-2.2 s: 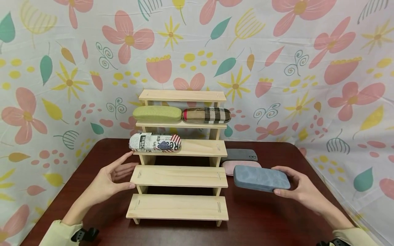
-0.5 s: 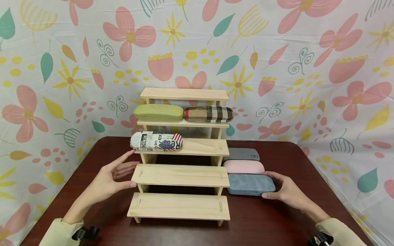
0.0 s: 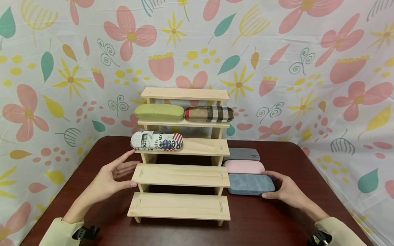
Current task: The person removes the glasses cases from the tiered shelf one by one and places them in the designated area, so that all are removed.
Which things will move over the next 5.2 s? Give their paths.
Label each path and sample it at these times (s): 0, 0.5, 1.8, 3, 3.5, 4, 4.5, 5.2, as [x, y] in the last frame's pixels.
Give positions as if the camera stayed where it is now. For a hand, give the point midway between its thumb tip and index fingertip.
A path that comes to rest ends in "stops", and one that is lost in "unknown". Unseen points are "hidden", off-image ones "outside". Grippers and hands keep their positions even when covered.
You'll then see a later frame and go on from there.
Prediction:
blue glasses case: [251, 184] [251, 183] [236, 187] stops
right hand: [267, 183] [267, 183] [268, 184] [219, 153] [190, 143] [181, 141] [181, 141] [184, 143]

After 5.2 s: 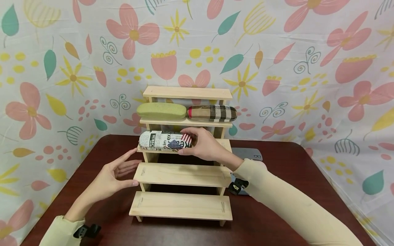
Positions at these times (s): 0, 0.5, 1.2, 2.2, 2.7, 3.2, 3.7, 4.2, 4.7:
newspaper-print glasses case: [166, 141] [168, 142] [189, 146] [224, 162] [240, 170] [256, 177] [270, 187] [270, 199] [264, 205]
right hand: [186, 142] [186, 143] [208, 146] [245, 164] [261, 171] [276, 179] [291, 189] [290, 200] [283, 204]

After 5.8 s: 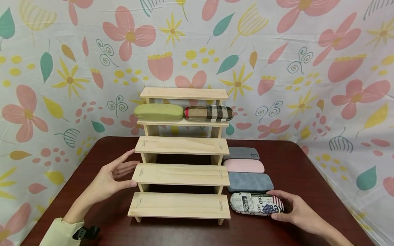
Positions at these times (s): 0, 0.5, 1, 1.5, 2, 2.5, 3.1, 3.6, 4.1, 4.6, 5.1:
right hand: [275, 203] [276, 204] [275, 203] [277, 202] [276, 201] [276, 203] [278, 198] [270, 167] [251, 139] [238, 119] [230, 112]

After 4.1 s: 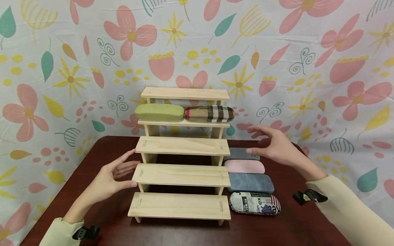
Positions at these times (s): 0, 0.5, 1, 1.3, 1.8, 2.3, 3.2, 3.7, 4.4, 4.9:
plaid glasses case: [209, 113] [209, 113] [210, 114] [210, 113] [210, 113] [212, 114] [214, 115] [218, 116] [224, 118] [231, 122]
right hand: [252, 140] [239, 119] [231, 113] [230, 112] [230, 113] [231, 113] [232, 114] [235, 115] [241, 119] [250, 122]

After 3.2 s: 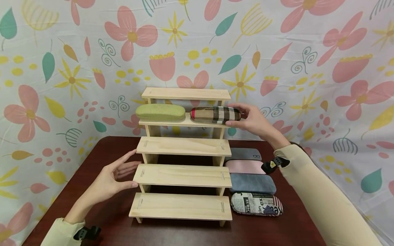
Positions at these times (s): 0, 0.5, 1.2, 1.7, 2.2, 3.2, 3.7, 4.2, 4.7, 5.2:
plaid glasses case: [215, 115] [219, 116] [225, 118] [232, 122] [240, 125] [265, 137] [281, 146] [289, 155] [294, 159] [296, 164]
right hand: [233, 114] [236, 115] [243, 119] [251, 122] [259, 127] [285, 139] [300, 148] [308, 157] [312, 160] [313, 163]

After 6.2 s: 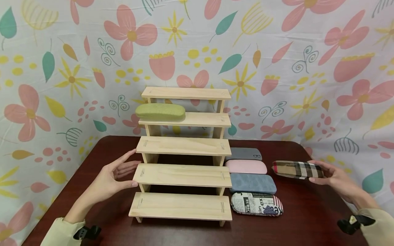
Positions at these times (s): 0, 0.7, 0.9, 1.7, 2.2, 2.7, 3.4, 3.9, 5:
plaid glasses case: [298, 169] [296, 171] [295, 170] [292, 171] [292, 170] [292, 170] [288, 170] stops
right hand: [313, 170] [310, 170] [310, 170] [306, 171] [306, 170] [306, 170] [310, 166] [296, 159] [243, 136]

